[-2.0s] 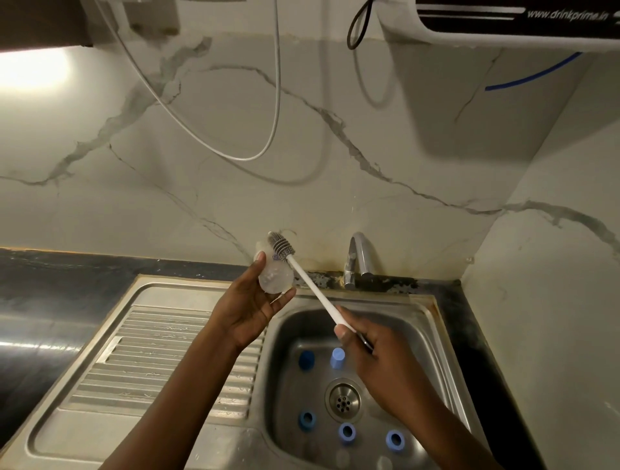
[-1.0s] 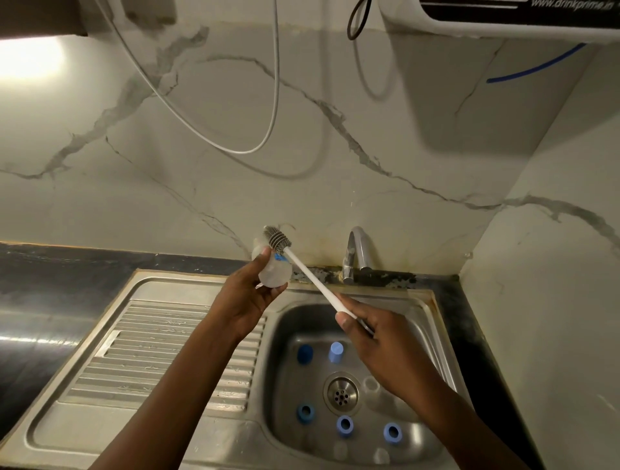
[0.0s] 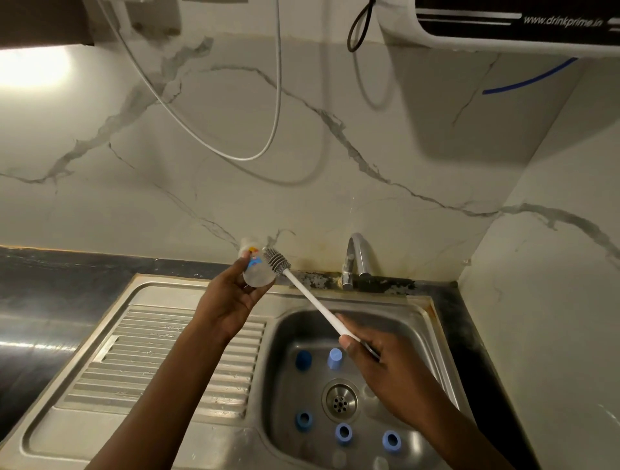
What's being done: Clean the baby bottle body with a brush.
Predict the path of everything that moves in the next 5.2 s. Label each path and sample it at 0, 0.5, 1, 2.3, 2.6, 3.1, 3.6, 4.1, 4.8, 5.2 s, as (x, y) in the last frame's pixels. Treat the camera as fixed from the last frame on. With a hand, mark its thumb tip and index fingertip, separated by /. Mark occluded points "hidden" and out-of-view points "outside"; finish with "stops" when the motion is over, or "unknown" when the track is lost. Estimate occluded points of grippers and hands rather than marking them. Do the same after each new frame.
white bottle brush with grey bristles: (319, 305) (317, 288) (319, 308) (318, 288) (317, 303) (311, 287) (322, 293) (308, 301) (315, 302) (320, 291)
clear baby bottle with colorful print: (256, 266) (272, 267) (256, 262) (263, 264) (251, 259) (271, 261) (270, 263) (254, 261) (257, 260) (272, 261)
left hand: (249, 256)/(258, 257) (261, 263)/(273, 262) (248, 256)/(259, 259) (254, 259)/(272, 253) (242, 253)/(257, 247) (260, 254)/(280, 256) (258, 258)/(281, 263) (244, 251)/(270, 255) (246, 249)/(272, 252) (260, 253)/(283, 259)
right hand: (346, 337)/(339, 312) (339, 323)/(337, 297) (348, 341)/(340, 314) (340, 320)/(335, 299) (341, 335)/(333, 328) (332, 329)/(329, 305) (345, 332)/(342, 307) (336, 337)/(334, 313) (345, 344)/(340, 315) (346, 331)/(344, 298)

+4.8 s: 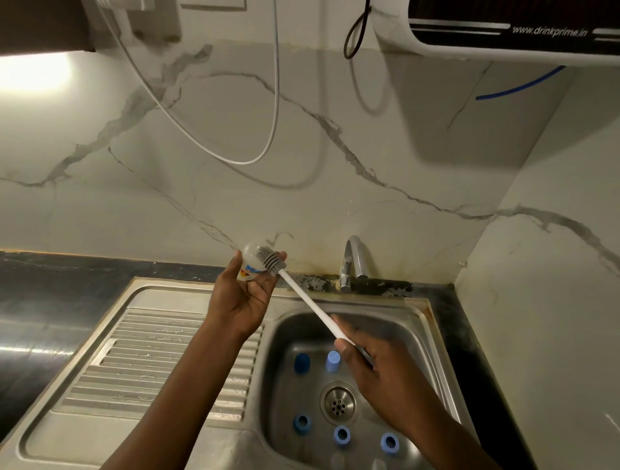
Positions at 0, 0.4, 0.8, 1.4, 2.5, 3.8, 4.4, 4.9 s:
white bottle brush with grey bristles: (312, 303) (317, 292) (328, 294) (321, 292) (315, 288) (324, 290) (324, 294) (321, 299)
clear baby bottle with colorful print: (255, 263) (270, 263) (269, 273) (263, 276) (259, 270) (272, 272) (261, 268) (254, 274)
left hand: (244, 251)/(270, 254) (258, 255)/(281, 261) (267, 264)/(272, 261) (279, 288)/(266, 260) (273, 279)/(261, 255) (269, 263)/(276, 261) (251, 254)/(268, 263) (250, 261)/(266, 279)
right hand: (342, 345)/(337, 316) (343, 332)/(341, 300) (355, 328)/(354, 298) (350, 325)/(348, 305) (342, 321)/(340, 295) (350, 322)/(346, 299) (348, 327)/(345, 302) (347, 331)/(343, 306)

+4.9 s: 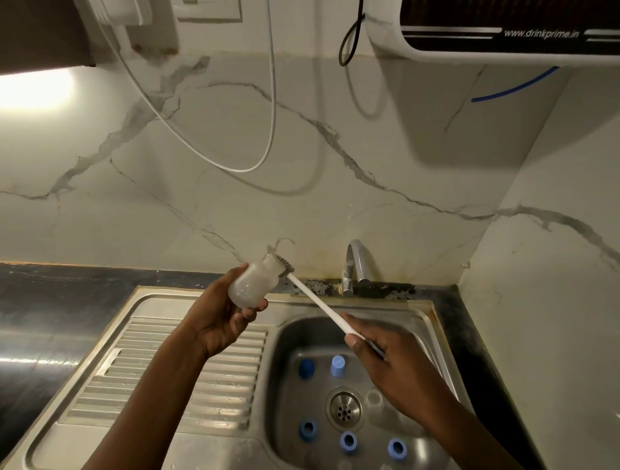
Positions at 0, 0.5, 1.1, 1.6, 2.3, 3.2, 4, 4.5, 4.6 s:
white bottle brush with grey bristles: (323, 305) (319, 303) (332, 315) (315, 313) (316, 335) (313, 332) (313, 332) (315, 315) (313, 324)
clear baby bottle with colorful print: (256, 281) (258, 291) (240, 284) (264, 296) (267, 303) (265, 297) (263, 296) (261, 291) (257, 293)
left hand: (251, 268)/(268, 285) (257, 283)/(273, 302) (238, 262)/(246, 280) (265, 274)/(269, 286) (269, 279)/(274, 286) (261, 269)/(273, 274) (259, 268)/(271, 271) (256, 265)/(268, 274) (255, 266)/(266, 272)
right hand: (349, 336)/(345, 311) (348, 339)/(341, 312) (370, 341)/(355, 317) (351, 340)/(340, 307) (343, 353)/(332, 342) (342, 351)/(329, 349) (343, 348)/(329, 336) (350, 339)/(342, 315) (348, 346)/(338, 325)

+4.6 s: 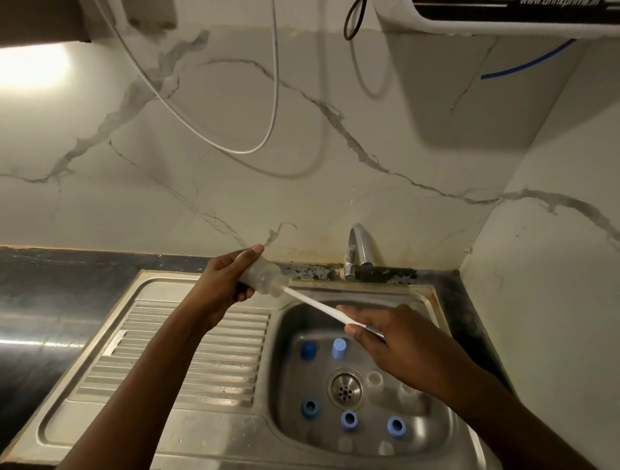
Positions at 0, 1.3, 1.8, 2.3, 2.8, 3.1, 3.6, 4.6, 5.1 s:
white bottle brush with grey bristles: (316, 304) (318, 297) (310, 315) (312, 307) (311, 317) (311, 301) (314, 315) (315, 321) (333, 313)
clear baby bottle with colorful print: (260, 274) (263, 273) (259, 278) (257, 274) (261, 281) (261, 274) (271, 279) (259, 285) (245, 275)
left hand: (257, 247)/(269, 254) (257, 248)/(268, 254) (256, 252)/(269, 260) (252, 247)/(261, 255) (258, 253)/(268, 260) (251, 247)/(268, 260) (265, 248)/(274, 257) (259, 259)/(268, 265) (240, 246)/(252, 256)
right hand: (351, 325)/(341, 306) (352, 322)/(341, 299) (347, 339)/(330, 327) (349, 333)/(336, 310) (349, 340)/(330, 331) (342, 331)/(330, 298) (341, 335)/(330, 342) (349, 343)/(334, 329) (374, 339)/(358, 304)

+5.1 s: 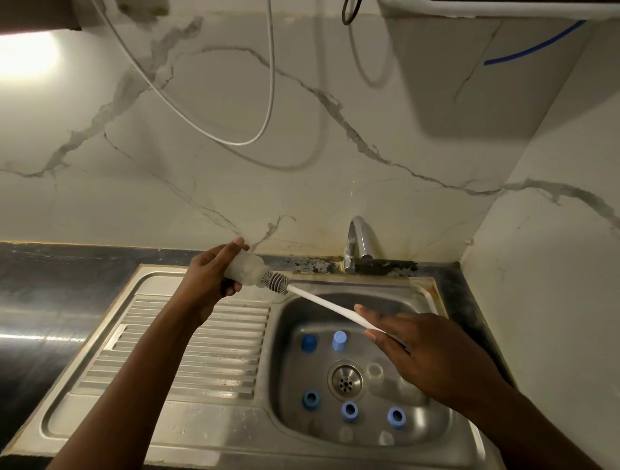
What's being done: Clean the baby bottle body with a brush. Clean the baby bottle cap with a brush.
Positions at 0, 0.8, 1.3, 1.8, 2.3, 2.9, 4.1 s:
white bottle brush with grey bristles: (332, 306) (351, 309) (362, 325) (374, 337) (370, 339) (373, 347) (353, 308)
clear baby bottle with colorful print: (244, 268) (286, 303) (309, 338) hidden hidden (311, 361) (311, 361)
blue bottle screw ring cap: (311, 399) (311, 399) (311, 399) (311, 399) (311, 399) hidden (284, 298)
left hand: (238, 240)/(251, 250) (283, 289)/(284, 290) (317, 351)/(312, 329) (314, 369)/(317, 345) (315, 379)/(335, 351) (312, 396)/(316, 394) (280, 280)/(293, 300)
right hand: (374, 332)/(357, 297) (376, 332)/(370, 309) (385, 352)/(381, 331) (394, 367)/(394, 345) (390, 368)/(391, 347) (393, 379)/(394, 358) (400, 329)/(377, 295)

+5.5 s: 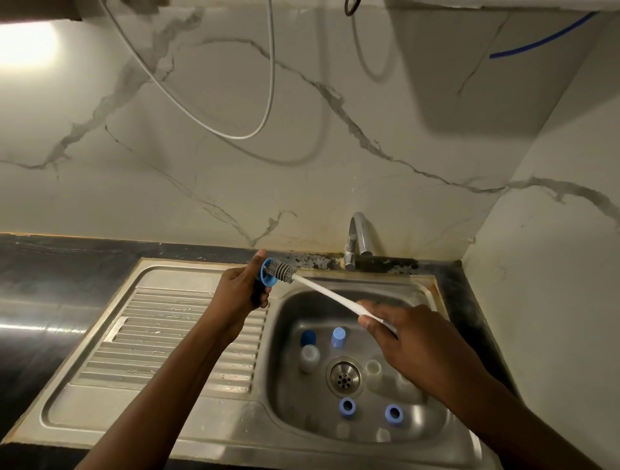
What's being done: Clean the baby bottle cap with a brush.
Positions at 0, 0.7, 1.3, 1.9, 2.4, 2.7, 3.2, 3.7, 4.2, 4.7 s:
white bottle brush with grey bristles: (331, 295) (328, 289) (326, 290) (320, 297) (323, 307) (327, 293) (318, 290) (322, 283) (318, 281) (312, 288)
blue bottle screw ring cap: (267, 271) (266, 265) (262, 272) (259, 274) (259, 266) (262, 258) (255, 252) (263, 250) (264, 254) (259, 262)
left hand: (260, 252)/(274, 276) (259, 246)/(274, 265) (255, 250)/(268, 275) (252, 254)/(266, 276) (251, 258)/(261, 264) (265, 263)/(265, 252) (255, 255)/(252, 243) (259, 255)/(252, 237) (254, 258)/(249, 238) (243, 256)/(258, 252)
right hand: (366, 315)/(359, 300) (363, 308)/(355, 294) (359, 309)/(352, 309) (355, 318)/(344, 309) (356, 327)/(343, 323) (358, 319)/(349, 304) (344, 317)/(338, 304) (345, 310)/(341, 297) (340, 312)/(335, 302) (336, 317)/(331, 301)

